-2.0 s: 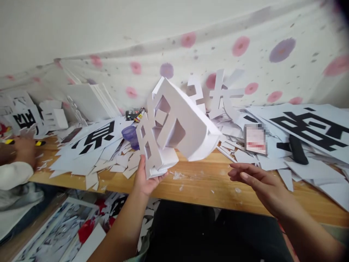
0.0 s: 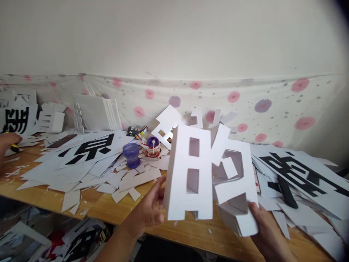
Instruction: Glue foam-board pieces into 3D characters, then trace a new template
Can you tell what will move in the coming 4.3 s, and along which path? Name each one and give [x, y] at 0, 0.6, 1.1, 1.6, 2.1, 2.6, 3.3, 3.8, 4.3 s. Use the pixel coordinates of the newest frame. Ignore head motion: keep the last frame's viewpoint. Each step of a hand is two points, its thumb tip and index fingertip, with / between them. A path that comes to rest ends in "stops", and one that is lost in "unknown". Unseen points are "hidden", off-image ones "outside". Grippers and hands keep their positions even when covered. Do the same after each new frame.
white 3D foam-board character 的: [210, 175] [216, 166] [225, 170] [211, 170] [198, 170] [210, 171] [193, 147] [195, 153] [182, 148]
left hand: [161, 215]/[170, 177] [195, 198]/[197, 175] [192, 187]/[199, 191] unknown
right hand: [246, 199]/[237, 197] [227, 198]/[215, 199] [216, 206]/[199, 208] [221, 202]/[212, 203] [252, 191]/[237, 178] [258, 195]/[249, 191] [207, 196]/[219, 165] [209, 146]/[205, 146] [218, 182]/[213, 182]

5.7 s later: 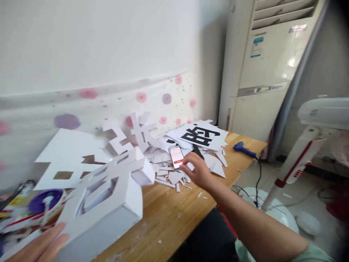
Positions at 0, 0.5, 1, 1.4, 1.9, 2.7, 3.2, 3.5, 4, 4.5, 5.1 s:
white 3D foam-board character 的: hidden [87, 218] [59, 260] outside outside outside outside outside outside outside outside
blue hot glue gun: [242, 148] [223, 159] [191, 178] [141, 207] [137, 213] [135, 217] [131, 219] [134, 216] [140, 214] [143, 217] [139, 214]

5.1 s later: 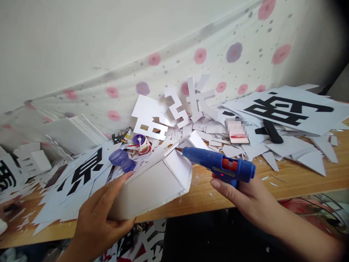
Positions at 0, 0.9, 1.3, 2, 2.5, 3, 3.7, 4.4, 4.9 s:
white 3D foam-board character 的: [157, 177] [159, 176] [159, 175] [158, 177] [158, 176] [157, 175] [156, 173] [154, 172] [168, 168]
blue hot glue gun: [219, 164] [231, 182] [232, 181] [217, 174] [215, 176] [207, 171] [207, 171] [216, 172] [313, 141]
left hand: [126, 203]/[128, 173] [124, 204]/[125, 180] [125, 201]/[127, 178] [122, 205]/[122, 182] [122, 205]/[124, 179] [126, 201]/[126, 179] [124, 201]/[123, 179] [127, 197]/[122, 177] unknown
right hand: [211, 177]/[211, 180] [218, 198]/[218, 197] [218, 198]/[215, 194] [209, 187]/[214, 189] [209, 185]/[217, 191] [209, 183]/[209, 181] [207, 181]/[209, 182] [214, 184]/[218, 186] [307, 150]/[309, 148]

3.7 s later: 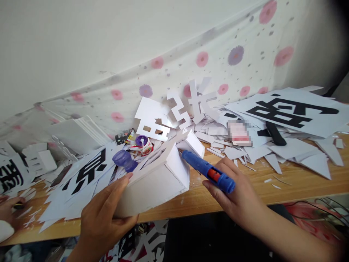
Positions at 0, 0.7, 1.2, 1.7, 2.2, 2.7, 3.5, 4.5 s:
white 3D foam-board character 的: [159, 173] [157, 172] [169, 169] [182, 166] [188, 181] [179, 171] [180, 167] [182, 177]
blue hot glue gun: [209, 172] [218, 174] [313, 144] [348, 146] outside stops
right hand: [209, 182]/[211, 183] [216, 185]/[220, 187] [311, 153]/[312, 151] unknown

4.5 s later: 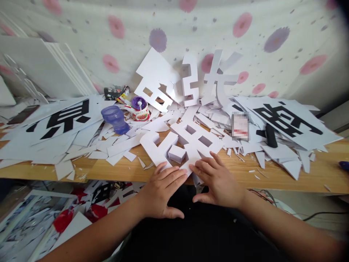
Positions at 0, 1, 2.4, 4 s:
left hand: [186, 221]/[189, 175] [196, 157]/[204, 151] stops
right hand: [192, 203]/[189, 167] [208, 183]/[203, 173] [195, 183]/[202, 167] unknown

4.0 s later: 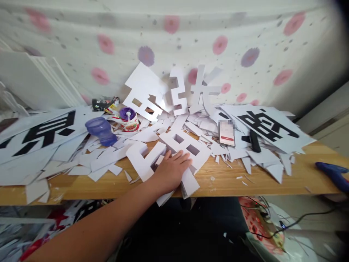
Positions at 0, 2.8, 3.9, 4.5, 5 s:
translucent glue stick: hidden hidden [104, 114] [216, 161] [199, 162]

